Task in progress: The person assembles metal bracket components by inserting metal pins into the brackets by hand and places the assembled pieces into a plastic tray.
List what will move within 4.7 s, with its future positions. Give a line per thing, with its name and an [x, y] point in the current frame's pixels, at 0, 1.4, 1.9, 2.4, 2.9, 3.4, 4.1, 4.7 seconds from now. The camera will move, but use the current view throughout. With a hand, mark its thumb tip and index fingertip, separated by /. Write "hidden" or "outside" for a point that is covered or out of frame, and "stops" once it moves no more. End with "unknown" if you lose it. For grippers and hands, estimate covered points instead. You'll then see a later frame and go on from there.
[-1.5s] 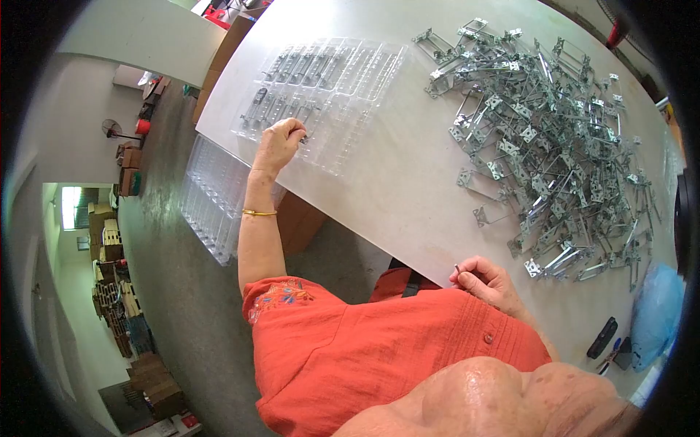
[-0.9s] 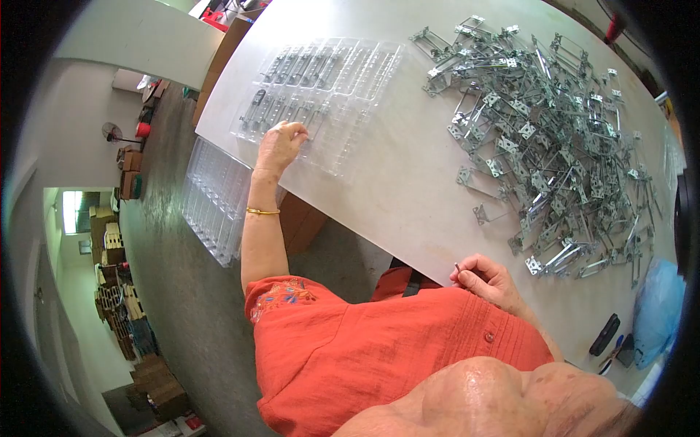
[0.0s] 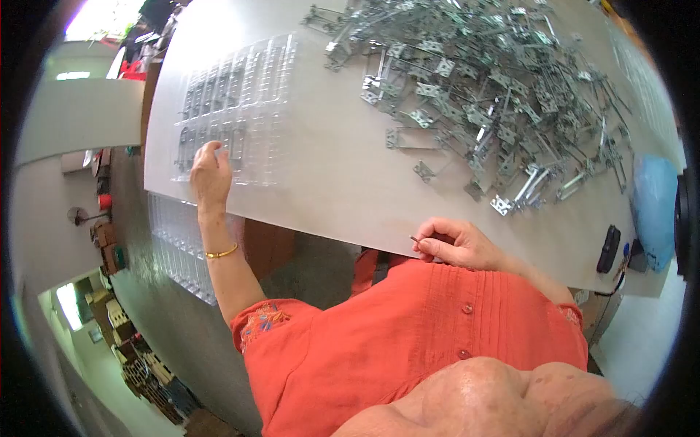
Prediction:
small dark metal pin: [416, 239] [420, 245] [421, 244] [420, 245] [420, 245] [419, 245] [474, 215] [527, 135]
metal bracket with perforated end plates: hidden hidden [448, 149] [440, 162] [444, 159] [444, 149] [467, 133] [501, 144]
left hand: [221, 150]/[216, 145] [442, 157]/[457, 145] [434, 156]/[452, 148] [439, 174]/[435, 145] [440, 169]/[439, 147] [449, 156]/[437, 153] [451, 148]/[448, 142] [479, 168]/[492, 140]
right hand: [423, 244]/[420, 248] [431, 253]/[428, 252] [432, 252]/[426, 251] [431, 253]/[427, 254] [433, 253]/[428, 253] [432, 253]/[428, 251] [485, 226]/[481, 219] [533, 148]/[526, 144]

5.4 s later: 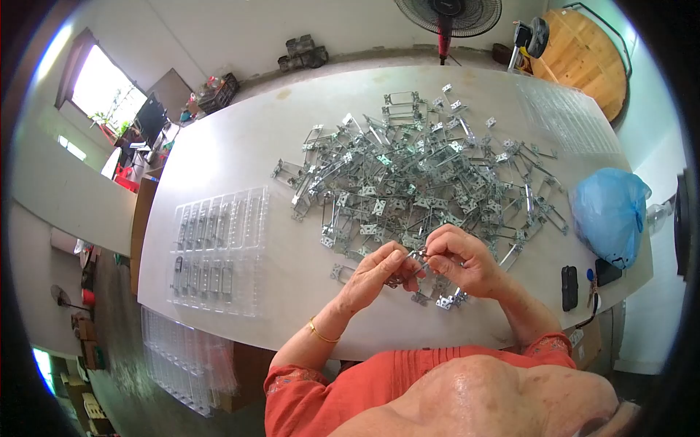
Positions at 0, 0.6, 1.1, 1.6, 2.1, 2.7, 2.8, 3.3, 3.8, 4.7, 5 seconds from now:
metal bracket with perforated end plates: [409, 268] [406, 258] [410, 259] [411, 263] [411, 266] [412, 269] [415, 272] [398, 268] [405, 264] [418, 284] [421, 290]
left hand: [397, 252]/[409, 265] [393, 250]/[400, 255] [401, 259]/[402, 253] [412, 275]/[410, 251] [412, 277]/[416, 254] [414, 281]/[419, 257] [417, 285]/[420, 262] [393, 258]/[408, 257] [400, 265]/[410, 256] [416, 293]/[420, 277] [417, 301]/[425, 285]
right hand: [433, 263]/[433, 258] [435, 256]/[436, 250] [430, 262]/[432, 256] [430, 267]/[424, 253] [430, 264]/[424, 257] [431, 265]/[427, 261] [432, 262]/[429, 257] [431, 261]/[428, 258] [430, 263]/[424, 261] [427, 266]/[420, 267] [431, 266]/[432, 269]

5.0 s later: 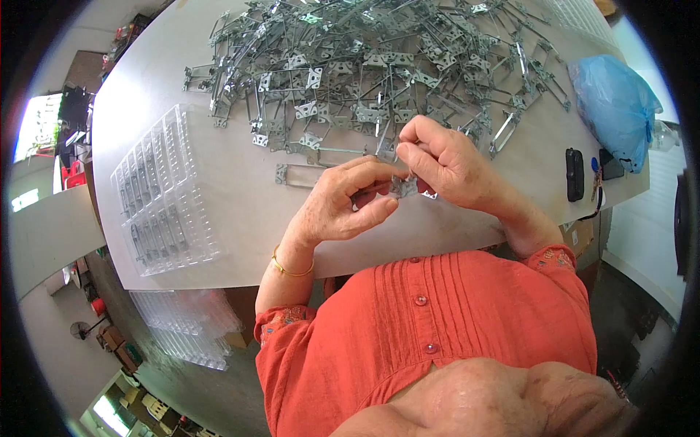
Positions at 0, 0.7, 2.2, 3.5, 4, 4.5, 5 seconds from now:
small dark metal pin: [398, 147] [385, 150] [390, 140] [397, 130] [397, 133] [404, 131] [398, 131]
metal bracket with perforated end plates: [394, 187] [372, 153] [353, 149] [374, 146] [383, 154] [386, 171] [357, 154]
left hand: [391, 202]/[399, 176] [361, 160]/[373, 142] [356, 174]/[340, 118] [359, 156]/[370, 162] [377, 172]/[372, 173] [387, 184]/[383, 180] [341, 152]/[356, 162]
right hand: [403, 151]/[406, 154] [398, 157]/[390, 158] [402, 146]/[395, 148] [412, 143]/[410, 136] [410, 139]/[400, 126] [413, 138]/[409, 133] [408, 137]/[399, 138]

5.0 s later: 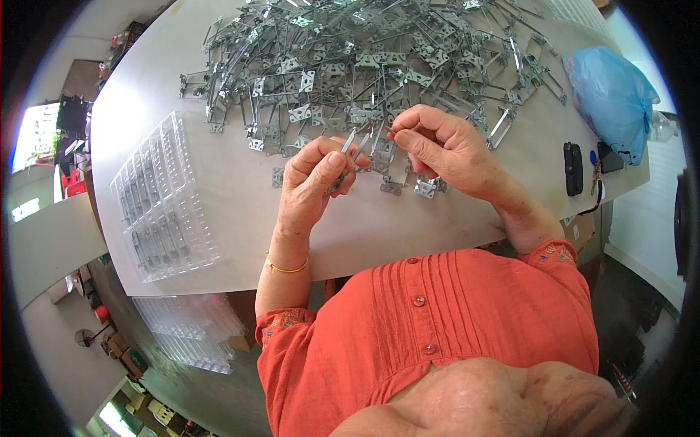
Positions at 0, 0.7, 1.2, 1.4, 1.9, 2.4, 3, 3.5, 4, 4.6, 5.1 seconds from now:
small dark metal pin: [390, 131] [391, 134] [389, 135] [391, 137] [396, 129] [410, 108] [383, 142] [390, 153] [403, 161] [392, 167] [401, 156]
metal bracket with perforated end plates: [350, 156] [373, 154] [381, 156] [387, 167] [388, 184] [372, 169] [363, 153] [373, 162] [390, 191] [386, 246] [387, 237]
left hand: [334, 154]/[350, 164] [357, 168]/[361, 173] [367, 178]/[366, 181] [374, 187]/[369, 187] [378, 200]/[369, 201] [356, 176]/[365, 190] [351, 162]/[357, 177] [369, 177]/[360, 187] [370, 189]/[364, 199] [378, 224]/[369, 226] [371, 217]/[365, 199]
right hand: [401, 137]/[392, 138] [401, 132]/[392, 134] [405, 133]/[389, 137] [401, 140]/[395, 150] [401, 138]/[403, 149] [412, 118]/[410, 131] [395, 154]/[392, 156] [398, 151]/[396, 159] [412, 163]/[404, 171] [406, 177]/[398, 177] [413, 161]/[403, 163]

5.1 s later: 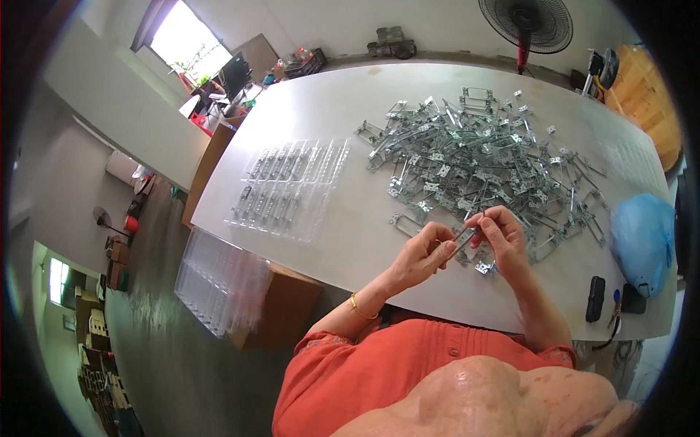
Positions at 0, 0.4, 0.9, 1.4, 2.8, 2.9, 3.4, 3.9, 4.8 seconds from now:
small dark metal pin: [481, 215] [486, 216] [475, 232] [481, 219] [423, 270] [423, 270] [422, 271] [418, 276] hidden
metal bracket with perforated end plates: [463, 238] [460, 243] [450, 247] [413, 247] [302, 167] [302, 168] [306, 162] [314, 164] [314, 164]
left hand: [452, 246]/[451, 240] [441, 241]/[439, 247] [433, 248]/[437, 247] [411, 247]/[414, 245] [299, 168]/[302, 168] [300, 169]/[302, 169] [302, 169]/[300, 168] [379, 195]/[371, 197] [401, 238]/[394, 241]
right hand: [486, 220]/[481, 220] [486, 224]/[481, 222] [474, 238]/[473, 235] [479, 228]/[475, 224] [430, 275]/[430, 270] [429, 275]/[430, 269] [429, 277]/[430, 272] [427, 283]/[428, 277] [427, 289]/[430, 285]

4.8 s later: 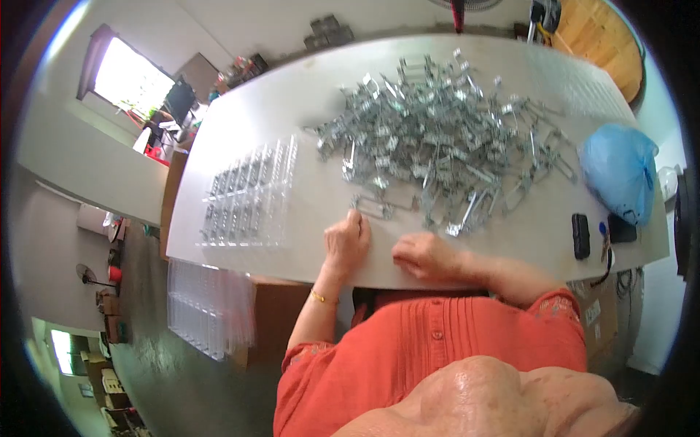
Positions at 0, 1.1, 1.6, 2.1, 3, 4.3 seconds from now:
small dark metal pin: hidden [396, 254] [396, 254] [397, 253] [396, 243] [433, 164]
metal bracket with perforated end plates: [373, 206] [373, 206] [375, 207] [365, 209] [410, 182] [413, 180]
left hand: [364, 219]/[357, 224] [366, 219]/[360, 221] [384, 212]/[379, 207] [367, 212]/[366, 209] [395, 179]/[401, 176] [381, 184]/[387, 180]
right hand: [400, 263]/[402, 258] [400, 259]/[401, 253] [400, 259]/[402, 253] [402, 260]/[404, 253] [403, 255]/[401, 246] [436, 171]/[436, 167]

